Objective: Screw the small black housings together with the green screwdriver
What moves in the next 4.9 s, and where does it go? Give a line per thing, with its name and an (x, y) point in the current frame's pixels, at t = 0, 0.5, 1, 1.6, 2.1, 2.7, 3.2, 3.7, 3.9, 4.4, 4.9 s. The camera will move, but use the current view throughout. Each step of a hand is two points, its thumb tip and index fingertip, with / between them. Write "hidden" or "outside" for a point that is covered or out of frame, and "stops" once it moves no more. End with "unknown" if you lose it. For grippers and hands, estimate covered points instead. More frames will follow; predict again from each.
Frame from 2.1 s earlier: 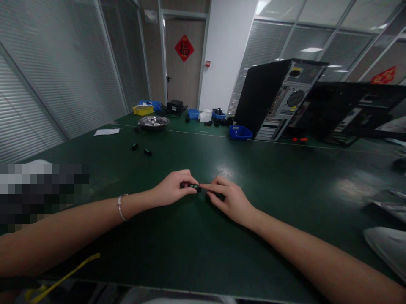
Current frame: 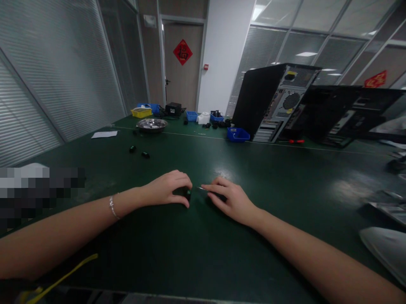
left hand: (188, 207)/(191, 192) (188, 192)/(191, 194) (189, 194)/(191, 196) (191, 195)/(191, 194) (191, 195)/(192, 194) (191, 195)/(191, 194) (191, 195)/(191, 194) (191, 194)/(192, 193) (192, 196)/(192, 193) (184, 194)/(197, 195) (190, 195)/(195, 196)

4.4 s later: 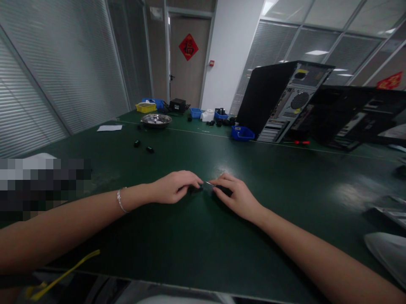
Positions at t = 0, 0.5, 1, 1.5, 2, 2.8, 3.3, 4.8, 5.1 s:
left hand: (188, 189)/(201, 191) (194, 190)/(199, 192) (194, 192)/(196, 192) (194, 192)/(194, 194) (194, 192)/(197, 190) (195, 193)/(202, 187) (195, 191)/(201, 188) (197, 191)/(203, 174) (193, 178)/(199, 177)
right hand: (216, 189)/(208, 185) (215, 191)/(207, 187) (214, 196)/(205, 194) (214, 195)/(206, 192) (214, 195)/(205, 193) (213, 194)/(204, 191) (212, 193)/(202, 187) (219, 187)/(209, 179) (218, 187)/(209, 181)

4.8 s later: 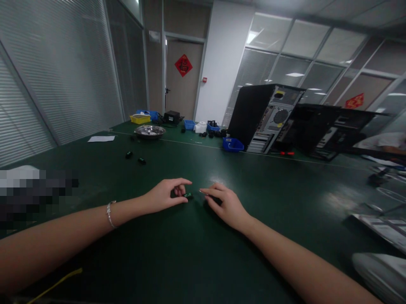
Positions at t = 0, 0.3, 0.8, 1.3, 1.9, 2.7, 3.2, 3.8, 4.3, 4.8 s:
small screwdriver: (214, 198) (214, 198) (212, 203) (212, 206) (212, 208) (211, 202) (207, 204) (209, 205) stops
left hand: (188, 202)/(193, 186) (183, 190)/(189, 188) (183, 202)/(193, 198) (183, 206)/(190, 201) (182, 205)/(190, 201) (183, 203)/(189, 201) (182, 204)/(187, 202) (182, 204)/(185, 205) stops
right hand: (208, 198)/(199, 191) (208, 198)/(200, 192) (205, 204)/(197, 199) (205, 207)/(197, 203) (205, 210)/(197, 206) (204, 205)/(197, 198) (203, 206)/(195, 202) stops

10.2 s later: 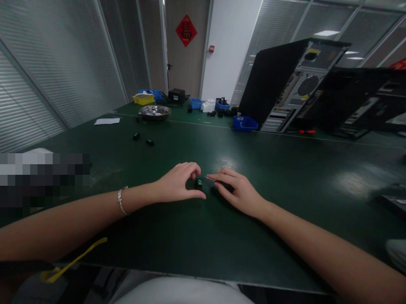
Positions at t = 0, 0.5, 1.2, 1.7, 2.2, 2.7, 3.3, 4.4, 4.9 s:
tiny green circuit board: (199, 182) (200, 180) (200, 182) (200, 180) (199, 179) (199, 177) (191, 185) hidden (210, 181)
left hand: (206, 199)/(200, 179) (199, 186)/(203, 182) (202, 188)/(204, 184) (200, 185)/(204, 181) (200, 184)/(203, 180) (201, 184)/(203, 180) (180, 178)/(199, 172) (203, 189)/(206, 194) (207, 186)/(203, 171)
right hand: (218, 185)/(206, 177) (217, 186)/(206, 180) (217, 189)/(204, 183) (217, 188)/(203, 180) (215, 187)/(202, 179) (214, 186)/(200, 177) (221, 183)/(209, 174) (210, 191)/(203, 180) (210, 189)/(210, 179)

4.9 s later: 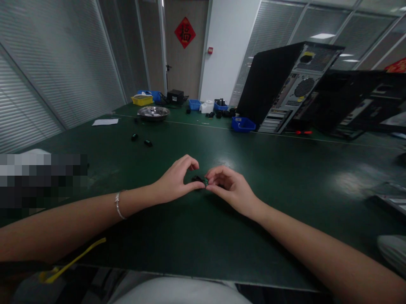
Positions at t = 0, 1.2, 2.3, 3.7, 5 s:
small black housing: (197, 180) (201, 188) (201, 188) (201, 188) hidden
left hand: (205, 187)/(200, 171) (202, 198)/(209, 178) (203, 198)/(210, 179) (203, 199)/(210, 176) (202, 191)/(206, 196)
right hand: (207, 189)/(207, 180) (206, 193)/(206, 195) (208, 193)/(208, 197) (208, 192)/(205, 183) (206, 192)/(204, 183)

